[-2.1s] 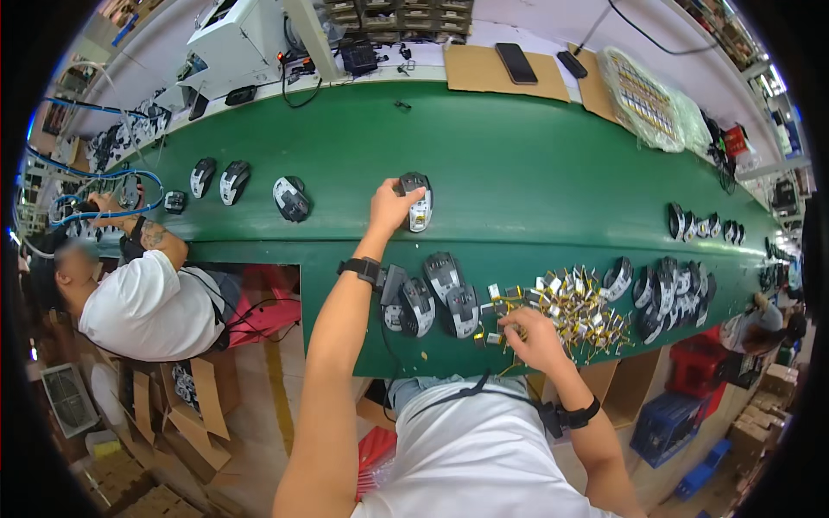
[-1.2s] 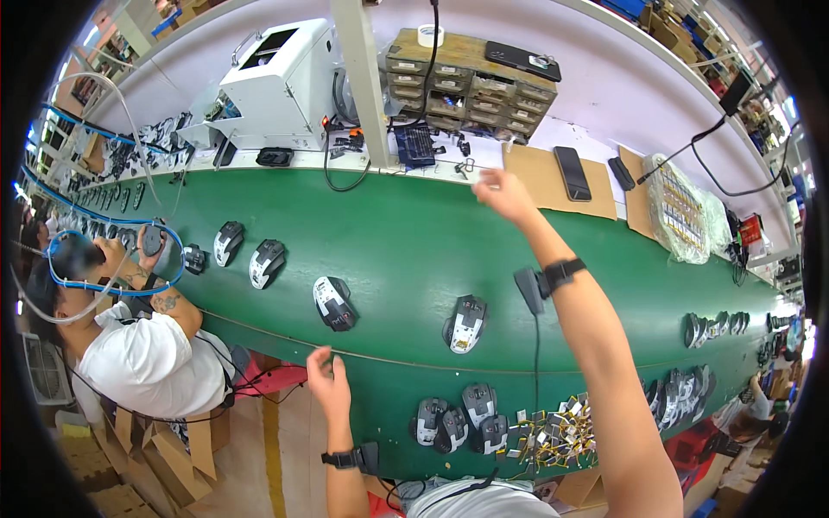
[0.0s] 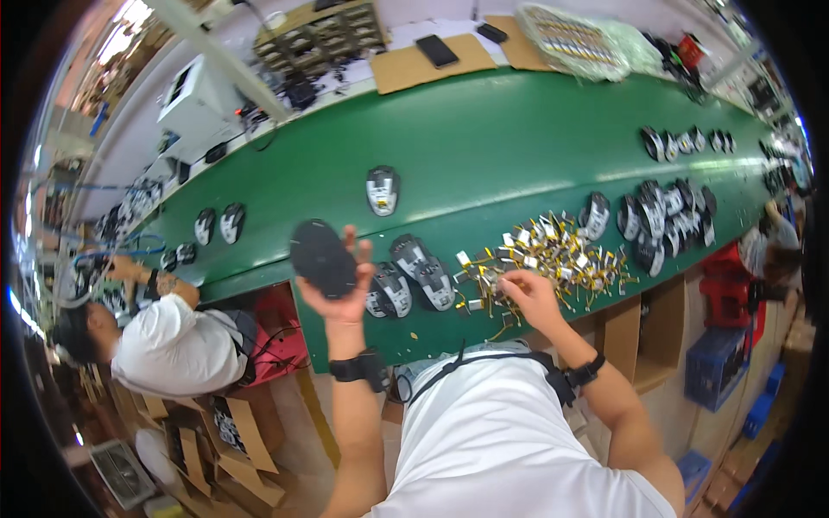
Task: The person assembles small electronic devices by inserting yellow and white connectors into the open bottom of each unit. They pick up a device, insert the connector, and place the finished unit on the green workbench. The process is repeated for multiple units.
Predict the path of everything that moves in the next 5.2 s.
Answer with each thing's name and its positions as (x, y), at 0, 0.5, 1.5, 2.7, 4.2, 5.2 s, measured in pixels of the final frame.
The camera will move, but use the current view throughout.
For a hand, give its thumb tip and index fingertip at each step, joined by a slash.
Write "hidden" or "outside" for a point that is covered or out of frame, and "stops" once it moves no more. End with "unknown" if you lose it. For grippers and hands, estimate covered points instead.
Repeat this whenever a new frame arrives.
black and gray computer mouse: (324, 259) (414, 278) (448, 325) (441, 329) (425, 325) (432, 314)
small silver and yellow wired battery: (500, 287) (496, 305) (489, 304) hidden hidden (506, 329)
left hand: (296, 274)/(324, 230) (378, 271)/(413, 242) (414, 313)/(423, 290) (408, 327)/(440, 244) (377, 297)/(420, 259) (378, 281)/(435, 244)
right hand: (505, 286)/(501, 282) (498, 300)/(494, 298) (492, 309)/(491, 303) (517, 359)/(515, 362) (474, 364)/(477, 366) (504, 346)/(506, 303)

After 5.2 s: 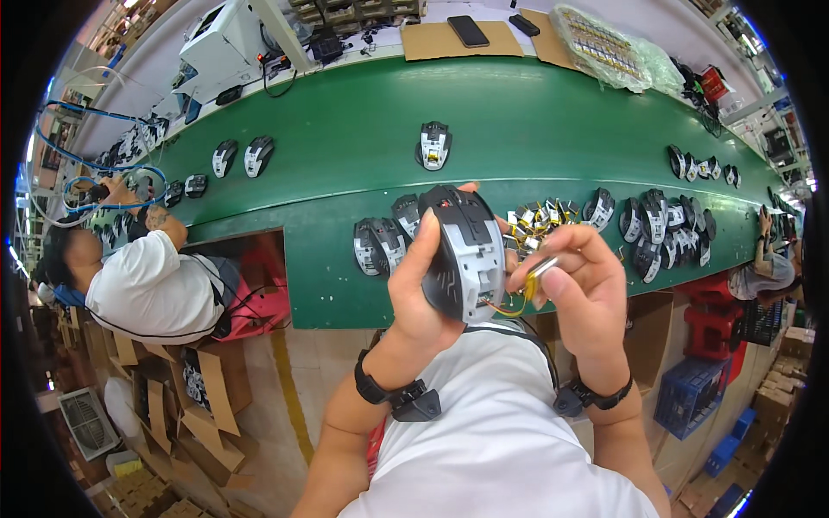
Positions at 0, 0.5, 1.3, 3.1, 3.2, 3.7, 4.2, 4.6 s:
black and gray computer mouse: (462, 254) (440, 250) (442, 253) (444, 248) (438, 243) (380, 203) (337, 168) (319, 183)
small silver and yellow wired battery: (539, 275) (475, 289) (474, 296) (464, 278) (467, 268) (411, 216) (375, 200) (362, 199)
left hand: (412, 211)/(471, 187) (401, 215)/(445, 189) (389, 215)/(447, 193) (405, 201)/(457, 189) (395, 204)/(447, 189) (346, 193)/(386, 175) (324, 171)/(364, 148) (301, 188)/(339, 156)
right hand: (535, 292)/(541, 249) (472, 310)/(485, 267) (501, 309)/(499, 295) (485, 308)/(490, 298) (479, 297)/(480, 280) (432, 271)/(426, 224) (406, 236)/(396, 217) (392, 240)/(388, 217)

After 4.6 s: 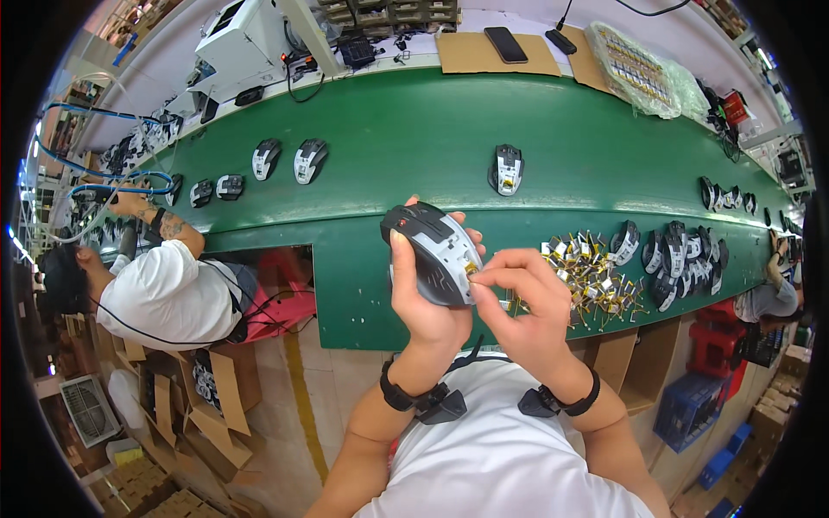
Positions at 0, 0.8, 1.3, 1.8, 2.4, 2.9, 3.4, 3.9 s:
black and gray computer mouse: (435, 255) (464, 261) (410, 153) (427, 161) stops
black and gray computer mouse: (310, 161) (310, 161) (310, 161) (333, 152) (479, 238) (598, 341) (581, 355) (574, 373)
small silver and yellow wired battery: (469, 267) (475, 282) (412, 167) (421, 174) stops
small silver and yellow wired battery: hidden hidden hidden (535, 321) (555, 309) (591, 343) (611, 365) hidden
left hand: (384, 236)/(420, 199) (415, 216)/(468, 211) (403, 155)/(396, 155) (345, 158)/(312, 146) (427, 211)/(467, 205) (560, 343)/(565, 258) (554, 394)/(571, 281) (559, 405)/(588, 314)
right hand: (479, 296)/(482, 278) (542, 296)/(538, 274) (541, 290)/(540, 285) (534, 325)/(538, 312) (566, 306)/(567, 302) (587, 345)/(594, 345) (605, 334)/(598, 335) (593, 308)/(600, 303)

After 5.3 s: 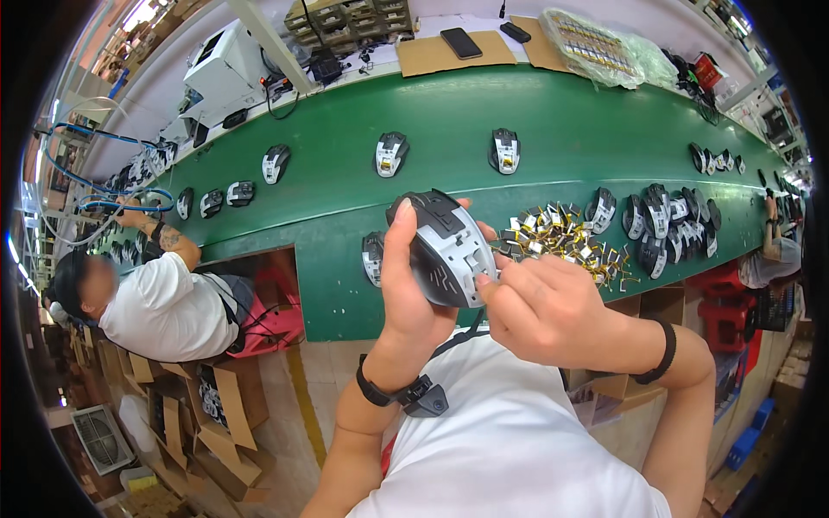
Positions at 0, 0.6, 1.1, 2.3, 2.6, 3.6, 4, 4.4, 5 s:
black and gray computer mouse: (447, 249) (463, 251) (403, 246) (404, 249) (444, 254) (434, 224) (427, 222) (424, 218) (399, 200)
small silver and yellow wired battery: hidden hidden (496, 237) (434, 264) (467, 270) (457, 225) (441, 220) (428, 216) (413, 212)
left hand: (391, 205)/(471, 203) (439, 216)/(485, 215) (356, 217)/(434, 200) (358, 220)/(424, 211) (420, 226)/(460, 221) (397, 208)/(436, 194) (393, 202)/(435, 197) (399, 194)/(436, 199) (381, 180)/(403, 184)
right hand: (501, 301)/(497, 284) (487, 310)/(499, 298) (493, 256)/(486, 224) (453, 282)/(436, 255) (478, 288)/(478, 262) (475, 248)/(471, 235) (475, 260)/(464, 235) (472, 257)/(457, 234) (469, 265)/(457, 234)

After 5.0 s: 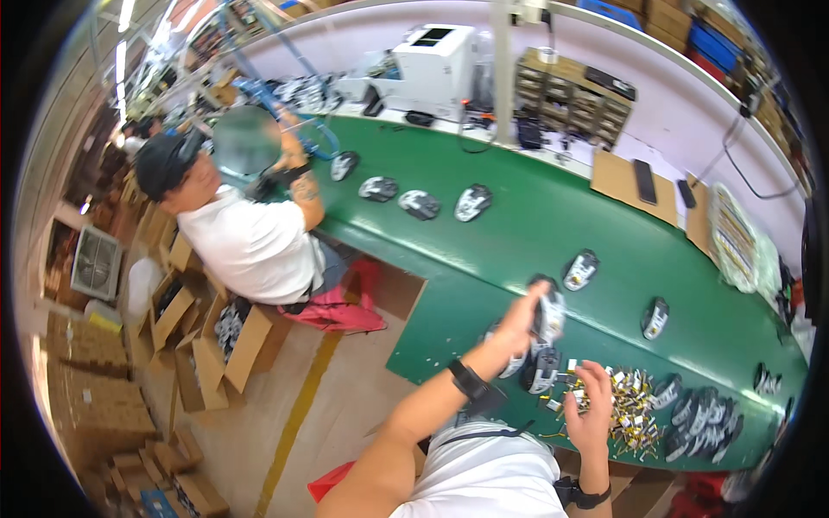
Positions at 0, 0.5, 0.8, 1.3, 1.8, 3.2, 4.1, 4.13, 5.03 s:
black and gray computer mouse: (547, 310) (553, 254) stops
black and gray computer mouse: (473, 202) (473, 202) (490, 197) (515, 315) (524, 375) (622, 482) (558, 504) (558, 503) (594, 485)
small silver and yellow wired battery: (552, 326) (547, 265) stops
small silver and yellow wired battery: hidden hidden hidden hidden (554, 403) (596, 447) (600, 429) (600, 427) (570, 459)
left hand: (543, 283)/(555, 296) (520, 224)/(507, 197) (494, 217)/(468, 195) (475, 290)/(506, 295) (483, 344)/(502, 338) (569, 472)/(603, 374) (539, 480)/(599, 440) (539, 479)/(599, 438) (545, 347)/(594, 345)
right hand: (572, 398)/(580, 372) (571, 416)/(579, 404) (560, 417)/(571, 405) (575, 402)/(579, 395) (558, 383)/(559, 381) (598, 450)/(600, 450) (603, 431)/(605, 430) (602, 430)/(604, 428) (596, 437)/(601, 438)

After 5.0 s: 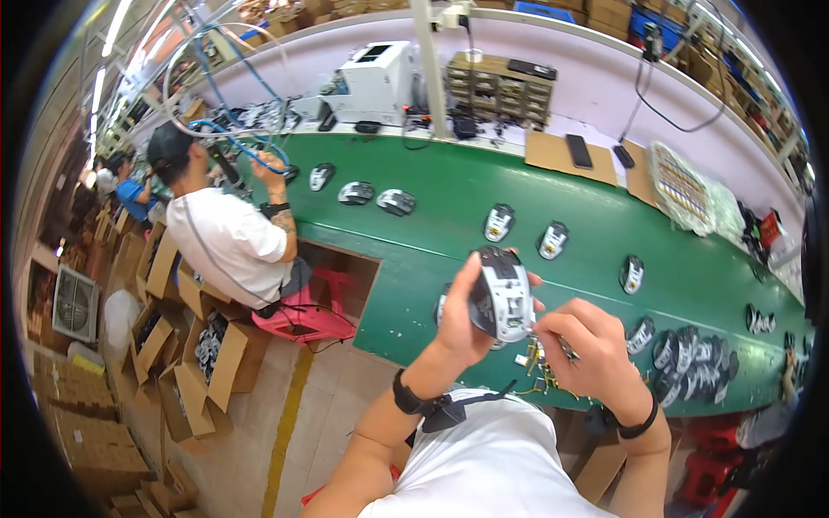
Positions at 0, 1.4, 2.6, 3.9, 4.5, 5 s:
black and gray computer mouse: (503, 294) (499, 299) (505, 316) (532, 308) (529, 293) (519, 288)
small silver and yellow wired battery: (522, 360) hidden hidden hidden (560, 316) hidden
left hand: (468, 255)/(517, 253) (476, 260)/(512, 262) (494, 287)/(524, 303) (530, 302)/(541, 260) (514, 273)/(529, 254) (518, 277)/(515, 247)
right hand: (543, 335)/(545, 328) (537, 345)/(538, 334) (514, 370)/(518, 353) (557, 334)/(545, 332) (569, 307)/(568, 303) (544, 320)/(531, 326)

